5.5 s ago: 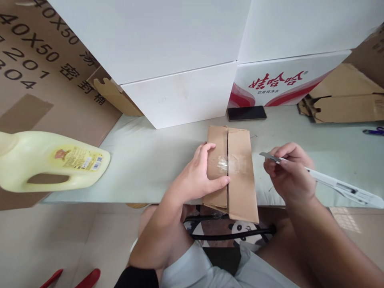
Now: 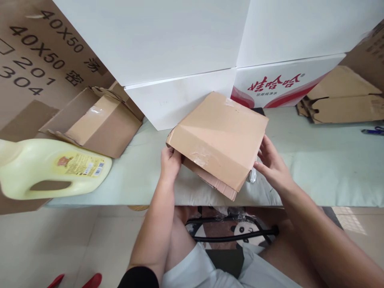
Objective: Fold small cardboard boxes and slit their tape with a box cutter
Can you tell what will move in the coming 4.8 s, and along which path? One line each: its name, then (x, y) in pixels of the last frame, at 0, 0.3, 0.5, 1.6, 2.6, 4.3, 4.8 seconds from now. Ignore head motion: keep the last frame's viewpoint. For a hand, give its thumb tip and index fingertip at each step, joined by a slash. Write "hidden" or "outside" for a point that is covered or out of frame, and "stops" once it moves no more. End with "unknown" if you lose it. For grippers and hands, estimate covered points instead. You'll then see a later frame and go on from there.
small brown cardboard box: (217, 142) (216, 144) (216, 144) (212, 144) (212, 146) (231, 173) (234, 165)
left hand: (182, 145)/(183, 141) (182, 145)/(184, 142) (181, 145)/(182, 141) (179, 142)/(179, 142) (170, 138)/(176, 140) (191, 152)/(191, 149) (194, 160)/(197, 153)
right hand: (252, 162)/(257, 130) (251, 160)/(255, 132) (248, 162)/(252, 134) (249, 157)/(249, 142) (248, 157)/(261, 142) unknown

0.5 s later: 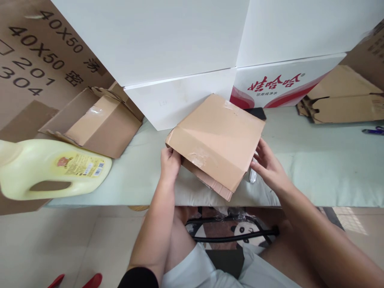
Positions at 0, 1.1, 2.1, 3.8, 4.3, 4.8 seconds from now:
small brown cardboard box: (215, 144) (211, 145) (212, 146) (231, 173) (234, 166) (233, 171)
left hand: (181, 145)/(182, 141) (179, 143)/(179, 142) (170, 138)/(175, 140) (191, 152)/(191, 149) (194, 160)/(197, 153) (196, 154)/(199, 147)
right hand: (248, 162)/(253, 134) (249, 158)/(249, 142) (248, 157)/(261, 142) unknown

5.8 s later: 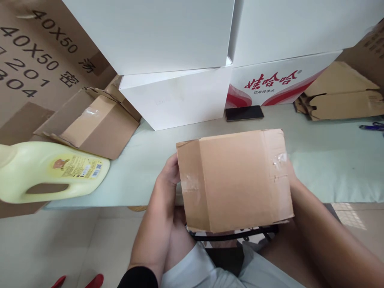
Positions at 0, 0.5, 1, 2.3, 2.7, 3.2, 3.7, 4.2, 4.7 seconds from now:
small brown cardboard box: (235, 181) (234, 183) (221, 167) (220, 150) (220, 150) (221, 154) (227, 160) (233, 152) (229, 130)
right hand: (270, 147)/(270, 154) (258, 153)/(263, 156) (251, 155)/(246, 144) (256, 146)/(262, 150) (254, 148)/(260, 152) (255, 150)/(258, 153) (254, 149)/(261, 141) (263, 145)/(268, 137) (258, 150)/(257, 145)

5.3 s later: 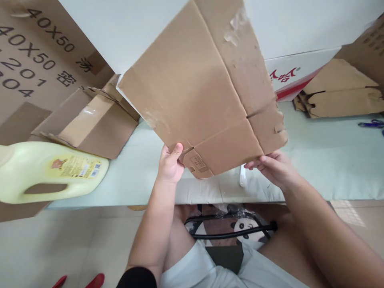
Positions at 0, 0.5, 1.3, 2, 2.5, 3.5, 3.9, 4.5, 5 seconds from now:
small brown cardboard box: (204, 96) (230, 97) outside (368, 66) (338, 94) stops
small brown cardboard box: (88, 124) (88, 124) (88, 124) (88, 124) (88, 124) (91, 130) (88, 128) (131, 149) (171, 184)
left hand: (183, 143)/(181, 129) (200, 144)/(200, 133) (205, 149)/(188, 164) (207, 148)/(190, 162) (197, 144)/(180, 160) (46, 166)/(60, 194) (37, 170)/(51, 201) outside (129, 161)/(127, 149)
right hand: (259, 157)/(252, 159) (243, 163)/(242, 159) (383, 157)/outside (376, 80)/outside (318, 118)/(322, 120) (66, 154)/(66, 142) (81, 146)/(85, 145) (149, 166)/(140, 168) (205, 210)/(187, 215)

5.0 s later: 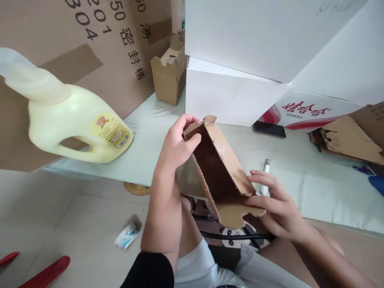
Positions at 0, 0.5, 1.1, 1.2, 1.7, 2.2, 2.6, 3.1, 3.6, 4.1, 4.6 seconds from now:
white box cutter: (265, 176) (265, 176) (265, 176) (265, 176) (265, 176) (265, 176) (265, 176) (264, 174) (292, 171) (311, 187) (287, 178)
small brown cardboard box: (222, 172) (231, 163) (227, 155) (226, 155) (224, 156) (227, 159) (227, 159) (227, 159) (227, 158) (226, 158) (224, 159)
left hand: (199, 138)/(202, 126) (194, 143)/(201, 120) (208, 132)/(205, 123) (213, 131)/(204, 119) (208, 133)/(213, 129) (209, 134)/(213, 128) (209, 134)/(213, 128) (209, 133)/(213, 128) (209, 133)/(214, 129) (209, 133)/(214, 128) (202, 134)/(213, 128)
right hand: (259, 202)/(245, 203) (265, 187)/(261, 163) (244, 176)/(264, 155) (246, 176)/(272, 155) (252, 176)/(245, 161) (259, 173)/(259, 165) (257, 177)/(262, 168) (264, 180)/(258, 170) (296, 180)/(287, 164) (305, 179)/(298, 184) (266, 169)/(256, 168)

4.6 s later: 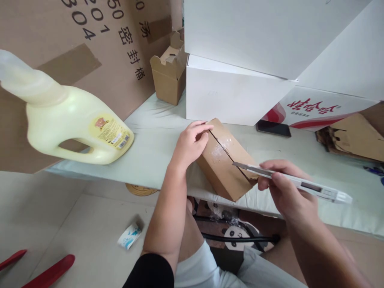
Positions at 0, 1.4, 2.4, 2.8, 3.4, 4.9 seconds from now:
white box cutter: hidden (273, 174) hidden (265, 172) (288, 153) hidden
small brown cardboard box: (226, 160) (229, 160) (226, 158) (225, 162) (228, 164) (272, 178)
left hand: (203, 134)/(214, 128) (210, 133)/(213, 130) (210, 139)/(210, 125) (210, 134)/(213, 128) (213, 139)/(217, 133) (206, 151)/(216, 127)
right hand: (271, 171)/(260, 170) (266, 167)/(267, 163) (255, 177)/(263, 163) (251, 183)/(254, 169) (248, 190)/(251, 174) unknown

